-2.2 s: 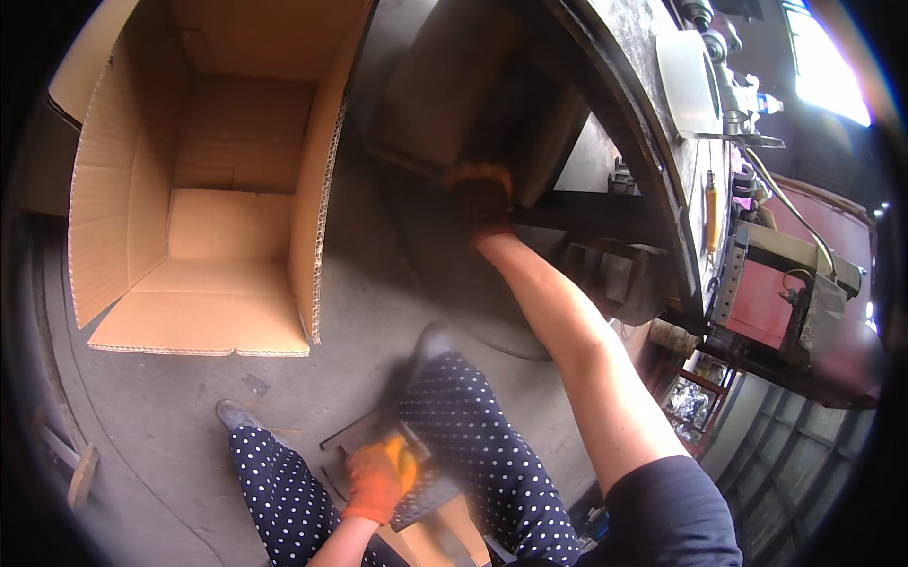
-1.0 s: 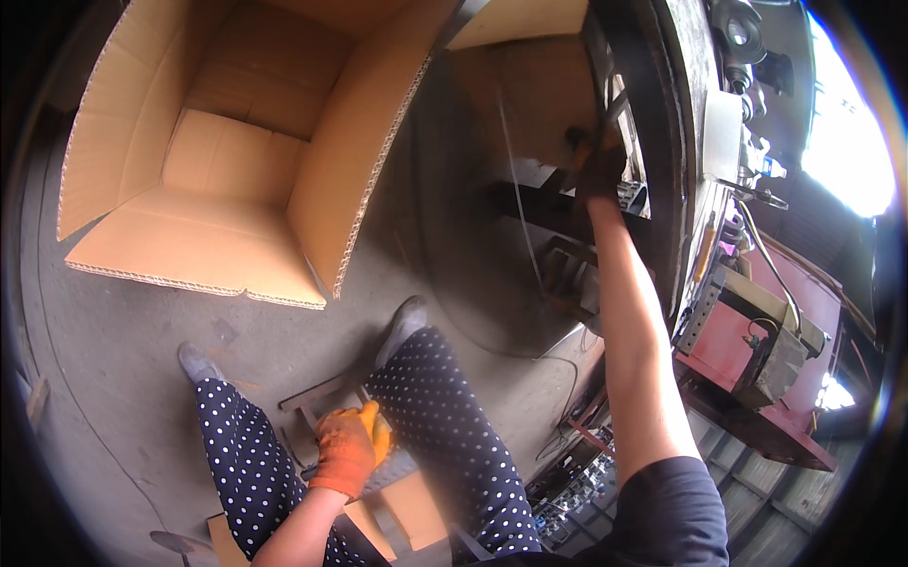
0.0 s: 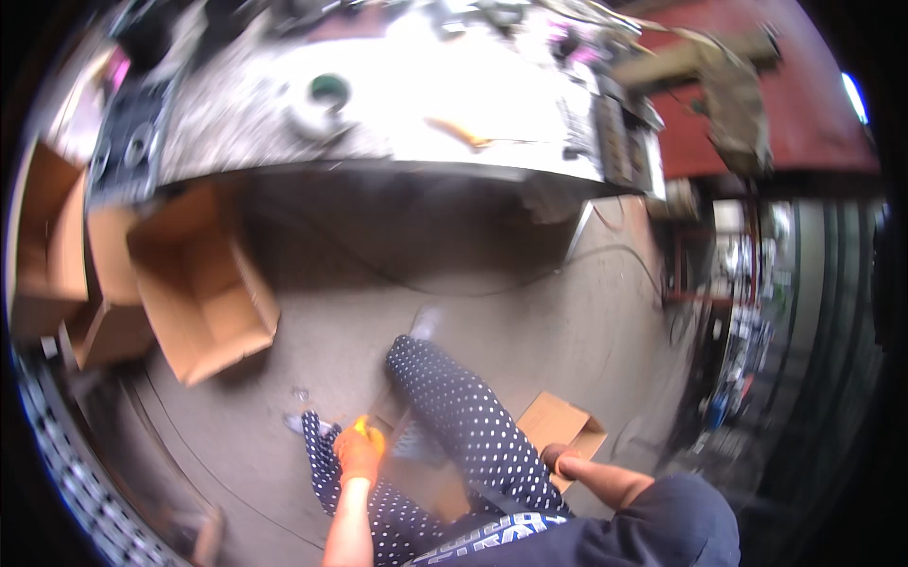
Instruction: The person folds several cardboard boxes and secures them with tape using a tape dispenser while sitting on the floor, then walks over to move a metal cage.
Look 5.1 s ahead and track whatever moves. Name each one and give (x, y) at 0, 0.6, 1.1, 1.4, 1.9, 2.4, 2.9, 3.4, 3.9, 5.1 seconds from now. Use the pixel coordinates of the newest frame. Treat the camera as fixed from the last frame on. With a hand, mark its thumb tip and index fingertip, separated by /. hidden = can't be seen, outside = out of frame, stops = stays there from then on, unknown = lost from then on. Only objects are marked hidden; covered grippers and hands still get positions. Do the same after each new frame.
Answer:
large folding cardboard box: hidden hidden hidden hidden hidden (609, 139) (609, 139) (608, 131) (622, 130) (704, 239)
left hand: (371, 430)/(363, 420) (405, 311)/(395, 308) (512, 249)/(496, 243) (584, 218)/(570, 214) (614, 202)/(609, 197) (645, 230)/(636, 229) (622, 249)/(612, 249) (645, 306)/(634, 310) (662, 347)/(663, 352) (678, 310)/(671, 304)
right hand: (541, 466)/(545, 466) (557, 440)/(555, 444) (575, 399)/(574, 397) (565, 395)/(565, 404) (634, 387)/(629, 387) (603, 405)/(597, 407) (671, 275)/(666, 279) (627, 184)/(621, 185) (650, 183)/(646, 182) (753, 276)/(747, 270)

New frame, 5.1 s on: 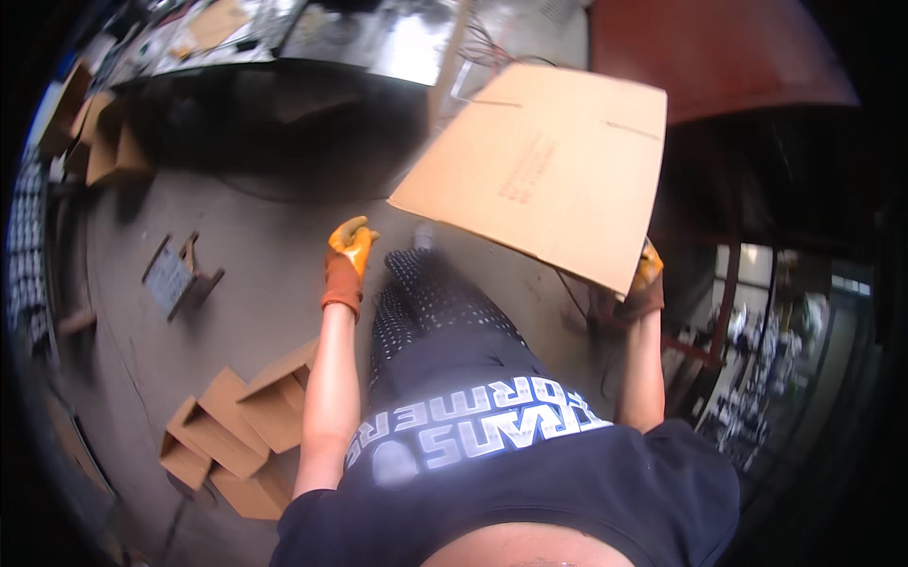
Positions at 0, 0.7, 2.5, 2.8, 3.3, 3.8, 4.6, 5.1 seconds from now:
large folding cardboard box: (546, 170) (272, 267) (131, 213) (137, 202) (127, 202) (131, 209) stops
left hand: (365, 233)/(365, 223) (229, 371)/(224, 367) (104, 239)/(101, 251) (113, 241)/(98, 238) (123, 216)/(121, 214) (112, 255)/(108, 274) (127, 273)/(133, 273) (129, 265)/(135, 272)
right hand: (635, 245)/(624, 231) (323, 268)/(315, 257) (151, 167)/(153, 165) (155, 172)/(159, 171) (138, 185)/(136, 176) (119, 152)/(121, 150) (117, 224)/(110, 226) (130, 228)/(124, 229)

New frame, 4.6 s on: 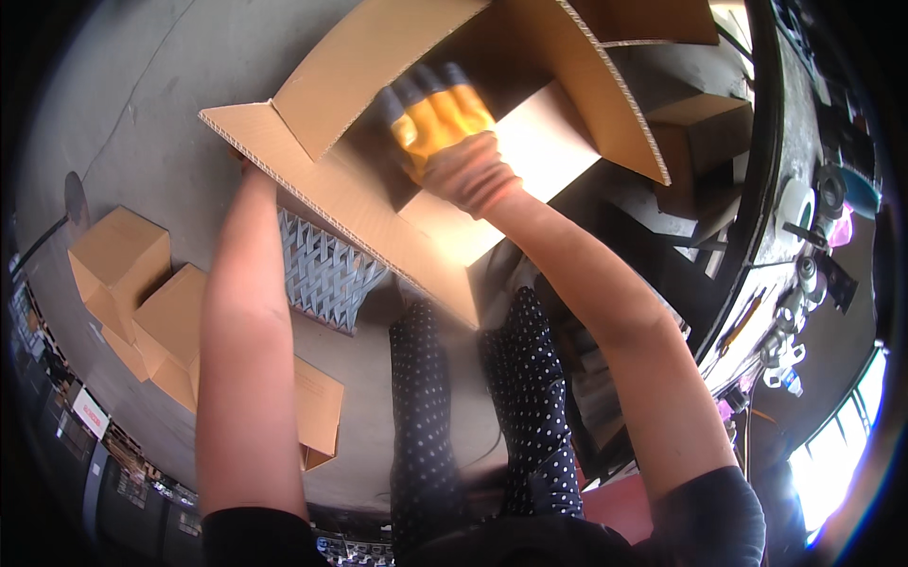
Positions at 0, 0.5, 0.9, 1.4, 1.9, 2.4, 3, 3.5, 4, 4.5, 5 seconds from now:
large folding cardboard box: (433, 156) (445, 145) (463, 125) (453, 116) (446, 117) (446, 117) (446, 117) (414, 113) (428, 114) (442, 139) (411, 114)
roll of clear tape: (794, 213) (794, 213) (794, 213) (794, 213) (794, 212) (781, 266) (287, 358) (366, 181) (419, 149) (415, 155) (423, 137)
small black-handled knife: (804, 234) (804, 234) (804, 234) (804, 234) (802, 249) (798, 271) (660, 11) (467, 96) (500, 130) (326, 68) (430, 194)
left hand: (275, 109)/(283, 115) (297, 157)/(289, 156) (346, 172)/(286, 168) (412, 110)/(371, 81) (470, 150)/(408, 100) (779, 293)/(800, 197) (208, 310)/(251, 276) (354, 100)/(383, 103) (416, 81)/(434, 92) (404, 97)/(423, 98) (392, 92)/(415, 84)
right hand: (405, 133)/(389, 100) (392, 128)/(382, 95) (561, 93)/(617, 56) (486, 196)/(478, 185) (796, 235)/(794, 230) (814, 278)/(794, 251) (692, 59)/(660, 23) (495, 119)/(477, 111) (540, 128)/(521, 128) (331, 70)/(333, 57) (476, 176)/(445, 155)

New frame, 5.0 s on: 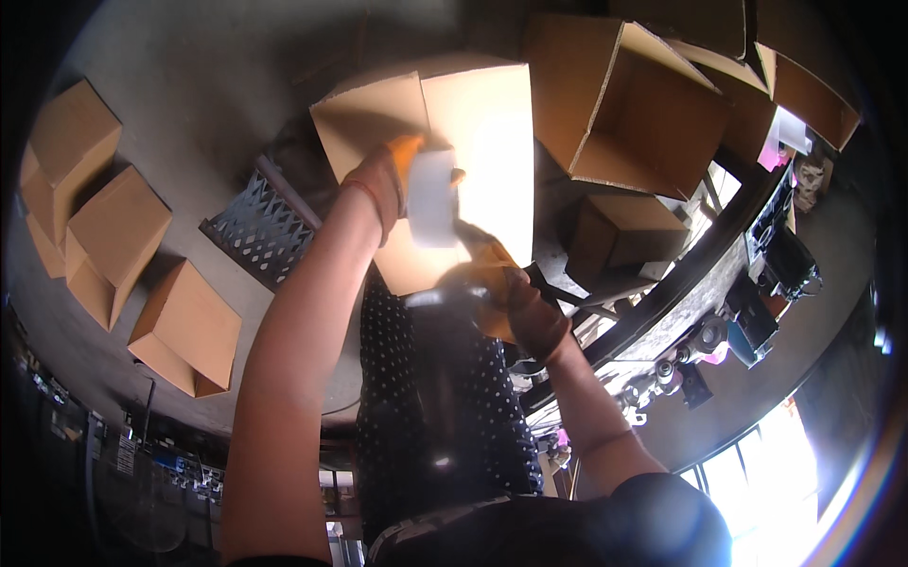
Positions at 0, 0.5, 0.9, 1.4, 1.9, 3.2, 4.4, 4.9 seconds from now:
large folding cardboard box: (433, 173) (435, 175) (432, 175) (438, 177) (440, 166) (454, 207) (433, 194) (398, 118)
roll of clear tape: (433, 197) (444, 202) (447, 177) (437, 161) (432, 168) (468, 300) (434, 275) (415, 211)
small black-handled knife: (443, 293) (441, 253) (450, 169) (430, 106) (416, 105) (454, 290) (432, 270) (416, 218)
left hand: (426, 141)/(447, 144) (417, 119)/(409, 116) (398, 22)/(404, 21) (416, 48)/(414, 42) (392, 62)/(391, 42) (447, 74)/(419, 83) (430, 72)/(421, 28) (419, 234)/(422, 206)
right hand: (469, 283)/(459, 264) (458, 253)/(448, 246) (470, 177)/(451, 162) (435, 135)/(432, 115) (430, 139)/(434, 115) (485, 310)/(474, 295) (455, 275)/(455, 261) (417, 209)/(416, 195)

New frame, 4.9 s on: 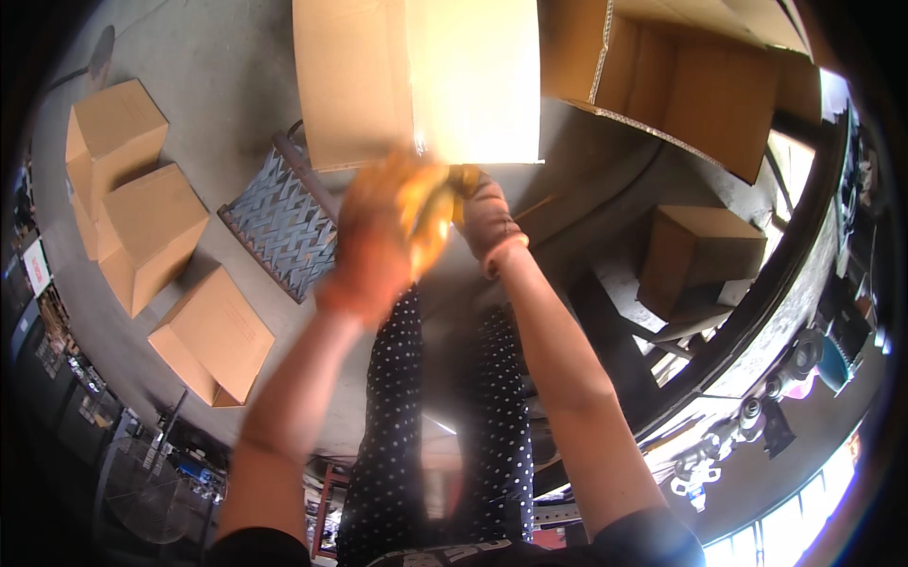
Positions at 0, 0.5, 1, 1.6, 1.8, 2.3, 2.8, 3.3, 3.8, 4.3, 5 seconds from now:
large folding cardboard box: (417, 82) (406, 91) (415, 114) stops
roll of clear tape: (447, 198) (440, 188) (452, 214) (442, 188) (442, 172) (441, 174) (455, 168) (477, 282) (556, 370) (635, 401) (693, 416)
small black-handled knife: (446, 210) (384, 77) (419, 184) (473, 175) (474, 158) (472, 143) (442, 141) (517, 278) (577, 362) (637, 382) (710, 372)
left hand: (434, 195)/(435, 152) (453, 202)/(420, 170) (461, 197)/(449, 171) (441, 169)/(436, 140) (451, 155)/(447, 137) (444, 154)/(444, 136) (444, 144)/(441, 136) (453, 266)/(462, 250) (544, 348)/(563, 337) (659, 379)/(665, 350) (717, 366)/(709, 334)
right hand: (445, 188)/(444, 172) (399, 81)/(385, 79) (431, 194)/(418, 165) (493, 189)/(482, 169) (503, 180)/(488, 155) (487, 169)/(493, 147) (452, 155)/(458, 140) (532, 300)/(532, 283) (587, 382)/(584, 358) (636, 403)/(624, 390) (691, 457)/(703, 432)

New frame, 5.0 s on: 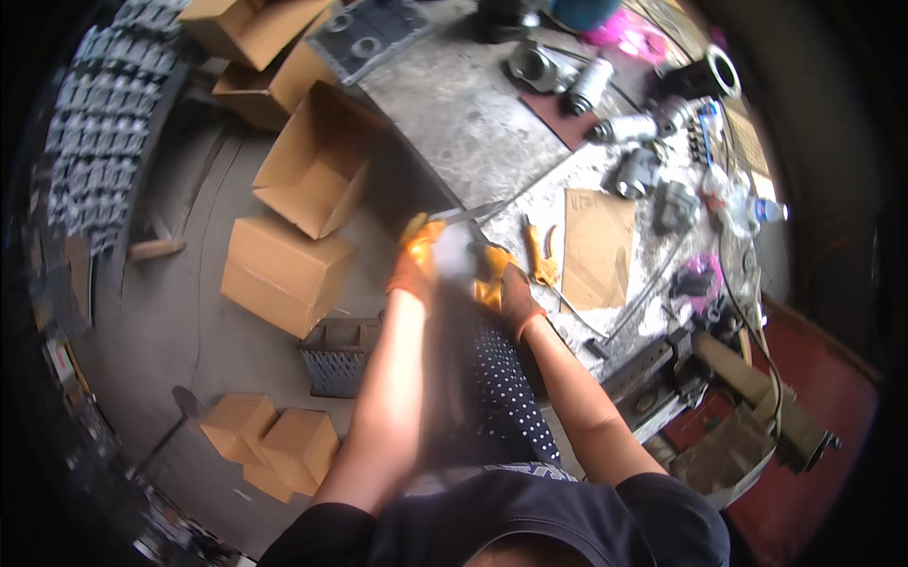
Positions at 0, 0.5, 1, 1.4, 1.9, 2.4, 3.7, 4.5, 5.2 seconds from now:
large folding cardboard box: (287, 274) (287, 274) (287, 274) (303, 259) (200, 286) (194, 289) (194, 289) hidden hidden
roll of clear tape: (457, 252) (528, 155) (522, 159) (522, 159) hidden hidden hidden hidden hidden
left hand: (433, 223)/(431, 214) (392, 248)/(393, 241) (325, 350)/(332, 353) (309, 305)/(309, 299) (221, 352)/(218, 352) (330, 405)/(337, 401) (235, 444)/(239, 442) (136, 380)/(139, 379) (78, 340)/(80, 338)
right hand: (475, 268)/(484, 244) (526, 175)/(542, 167) (351, 250)/(347, 258) (297, 237)/(307, 232) (229, 240)/(235, 238) (294, 223)/(298, 225) (157, 352)/(162, 353) (106, 312)/(111, 310) (88, 298)/(93, 296)

